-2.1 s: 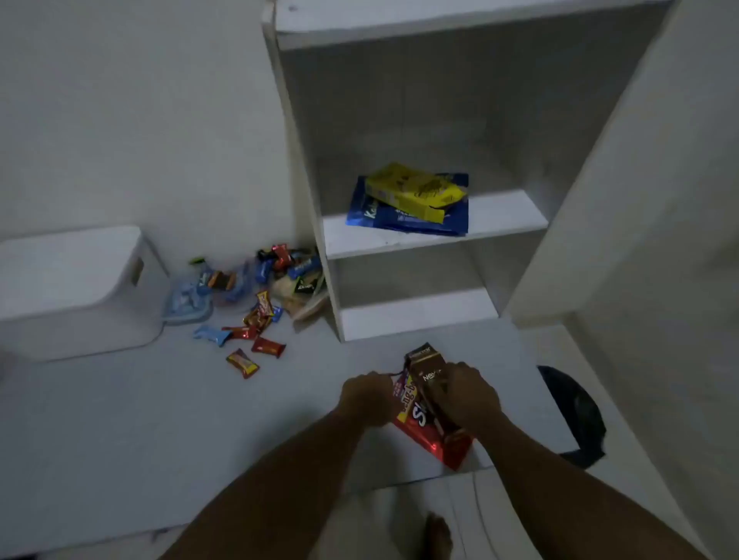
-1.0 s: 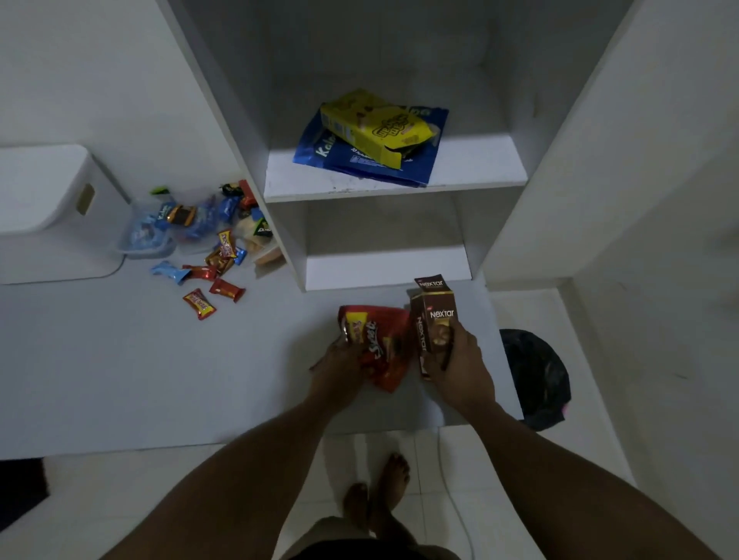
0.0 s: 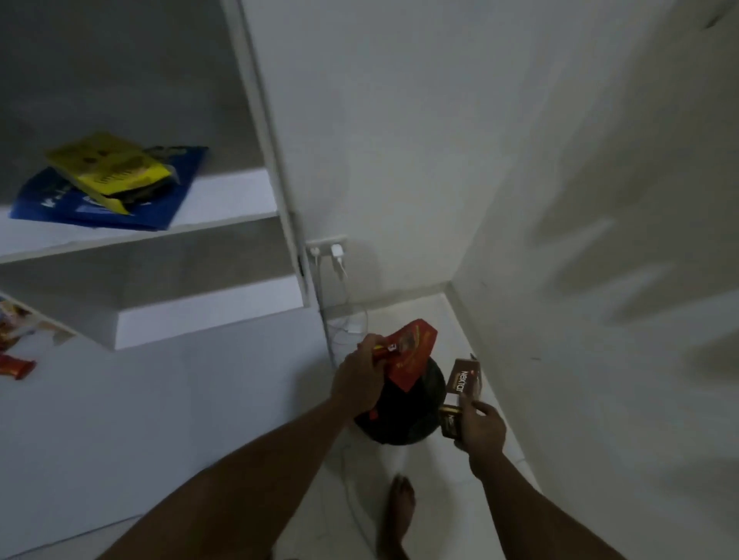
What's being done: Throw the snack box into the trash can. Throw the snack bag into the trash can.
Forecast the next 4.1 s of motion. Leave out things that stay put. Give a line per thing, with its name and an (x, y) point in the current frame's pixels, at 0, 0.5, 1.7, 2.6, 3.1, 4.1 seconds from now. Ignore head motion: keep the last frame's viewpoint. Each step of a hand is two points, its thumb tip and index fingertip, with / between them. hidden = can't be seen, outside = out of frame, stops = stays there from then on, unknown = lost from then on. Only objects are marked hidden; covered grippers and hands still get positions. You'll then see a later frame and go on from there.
red snack bag: (408, 351) (398, 415) (402, 403) stops
blue snack bag: (110, 199) (110, 199) (110, 199) (132, 204) (137, 200) (106, 169)
yellow snack box: (111, 170) (111, 170) (111, 170) (114, 176) (137, 145) (141, 133)
left hand: (381, 354)/(388, 348) (411, 381)/(409, 376) (320, 310)/(310, 310) (94, 218)/(92, 211) (111, 207)/(89, 188) (43, 188)/(24, 151)
right hand: (462, 393)/(470, 403) (470, 390)/(464, 403) (351, 302)/(346, 305) (91, 209)/(147, 178) (117, 179)/(160, 167) (126, 176)/(174, 157)

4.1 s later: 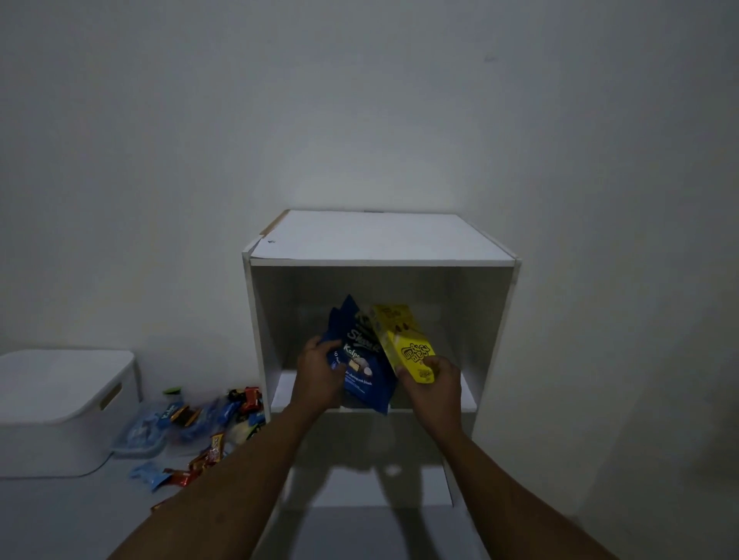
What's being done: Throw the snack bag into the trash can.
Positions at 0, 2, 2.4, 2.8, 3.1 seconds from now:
blue snack bag: (360, 356) outside outside outside hidden
yellow snack box: (404, 342) outside outside outside outside
left hand: (339, 366)/(337, 342) outside outside outside outside
right hand: (399, 369)/(423, 360) outside outside outside outside

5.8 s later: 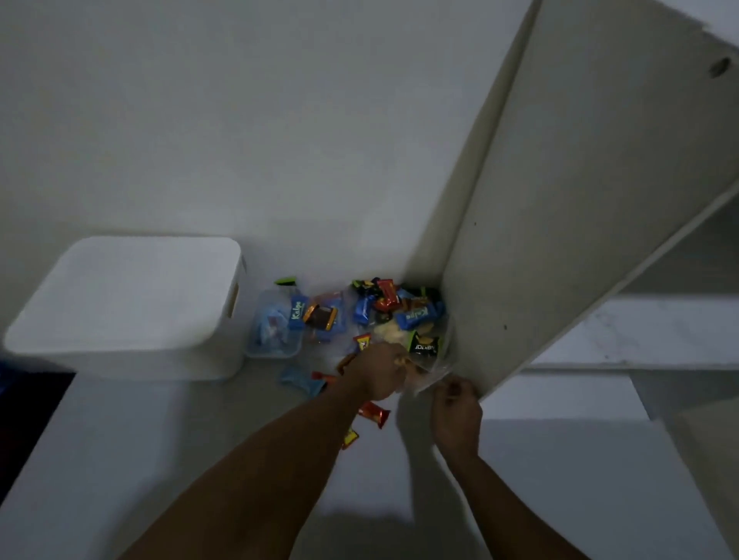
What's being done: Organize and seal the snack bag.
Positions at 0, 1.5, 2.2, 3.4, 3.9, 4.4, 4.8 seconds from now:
clear zip bag of yellow snack sticks: (398, 335) (431, 344) (379, 313) (368, 295) (373, 290) (375, 289) (386, 293)
clear zip bag of orange snacks: (423, 372) (421, 401) stops
left hand: (401, 368)/(401, 359) (397, 332)/(396, 318) (385, 257)/(380, 256) (372, 201)/(374, 191) (334, 164)/(332, 182) (311, 138)/(331, 176) (380, 171)/(382, 176)
right hand: (445, 387)/(442, 384) (441, 315)/(440, 299) (428, 235)/(436, 224) (429, 184)/(423, 190) (431, 186)/(431, 186) (430, 182)/(429, 213) (441, 185)/(434, 213)

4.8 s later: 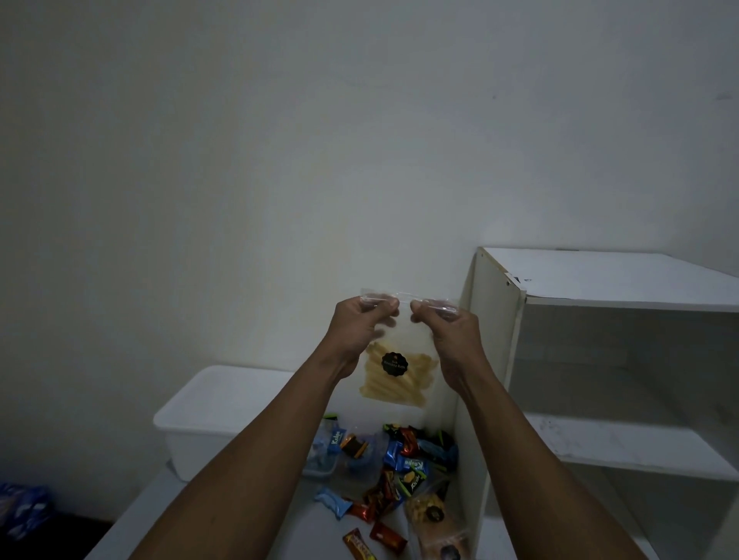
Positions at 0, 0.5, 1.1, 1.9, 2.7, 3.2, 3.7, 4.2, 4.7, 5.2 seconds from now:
clear zip bag of yellow snack sticks: (400, 351) (405, 355) (410, 335) (404, 330) (413, 333) (409, 336) (408, 336) (404, 327) (407, 322) (397, 321)
left hand: (397, 300)/(398, 302) (413, 306)/(413, 310) (409, 280)/(408, 288) (368, 274)/(379, 285) (395, 275)/(399, 286) (402, 280)/(403, 285) (400, 280)/(402, 284) (393, 271)/(394, 274) (374, 259)/(391, 273) (366, 256)/(372, 270)
right hand: (413, 304)/(412, 312) (415, 309)/(412, 312) (443, 277)/(441, 283) (444, 278)/(436, 282) (428, 280)/(425, 288) (423, 281)/(421, 293) (417, 281)/(416, 291) (428, 271)/(427, 275) (446, 263)/(434, 265) (435, 264)/(427, 269)

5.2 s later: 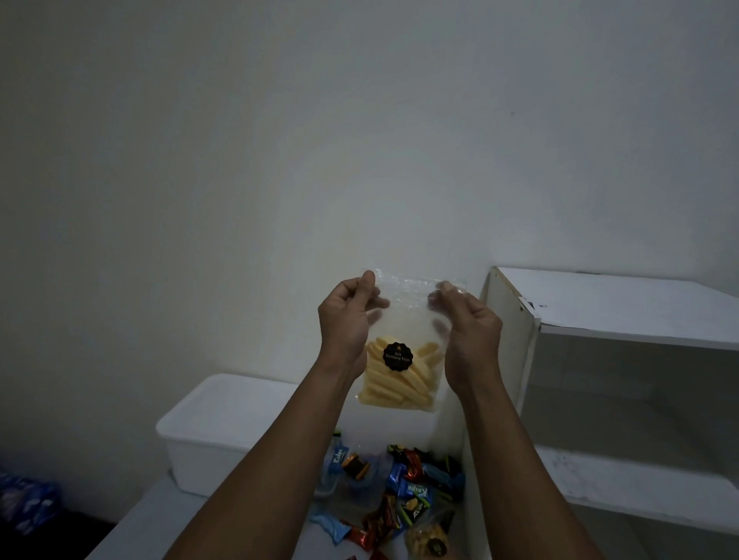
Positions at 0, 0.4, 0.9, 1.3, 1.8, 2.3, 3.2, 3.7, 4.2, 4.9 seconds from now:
clear zip bag of yellow snack sticks: (401, 344) (407, 345) (409, 354) (404, 356) (378, 407) (321, 489) (289, 478) (277, 470) (303, 383) (286, 355)
left hand: (371, 275)/(377, 289) (379, 281)/(383, 291) (412, 301)/(415, 304) (405, 301)/(410, 306) (348, 338)/(371, 355) (320, 431)/(320, 440) (298, 455)/(301, 452) (299, 424)/(300, 415) (291, 345)/(287, 347) (275, 303)/(281, 311)
right hand: (443, 287)/(434, 291) (436, 289)/(434, 292) (420, 301)/(416, 309) (418, 301)/(414, 306) (417, 353)/(405, 355) (343, 457)/(338, 452) (314, 443)/(307, 456) (296, 444)/(301, 424) (329, 350)/(336, 350) (322, 318)/(316, 320)

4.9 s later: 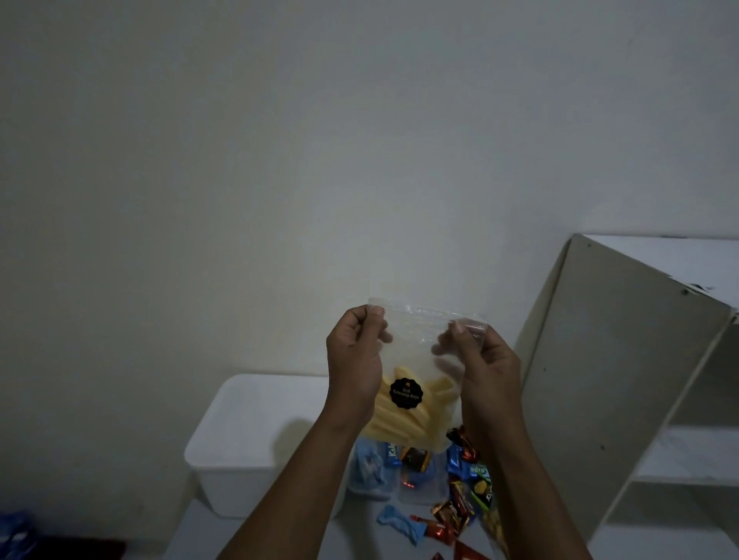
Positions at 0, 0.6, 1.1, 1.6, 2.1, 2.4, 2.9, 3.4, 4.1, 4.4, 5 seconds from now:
clear zip bag of yellow snack sticks: (411, 378) (412, 376) (413, 380) (420, 390) (421, 397) (419, 396) (419, 390) (422, 380) (420, 390) (424, 397) (427, 395)
left hand: (377, 307)/(387, 317) (387, 310)/(398, 318) (402, 319)/(405, 325) (420, 333)/(421, 334) (425, 340)/(430, 342) (420, 336)/(421, 339) (422, 331)/(421, 337) (391, 314)/(394, 317) (408, 328)/(413, 334) (427, 342)/(428, 345) (394, 327)/(411, 332)
right hand: (456, 325)/(445, 327) (455, 321)/(446, 328) (446, 327)/(439, 336) (444, 335)/(439, 342) (437, 342)/(431, 347) (443, 336)/(438, 345) (459, 329)/(447, 334) (487, 322)/(465, 319) (461, 331)/(447, 338) (446, 339)/(439, 348) (470, 339)/(456, 351)

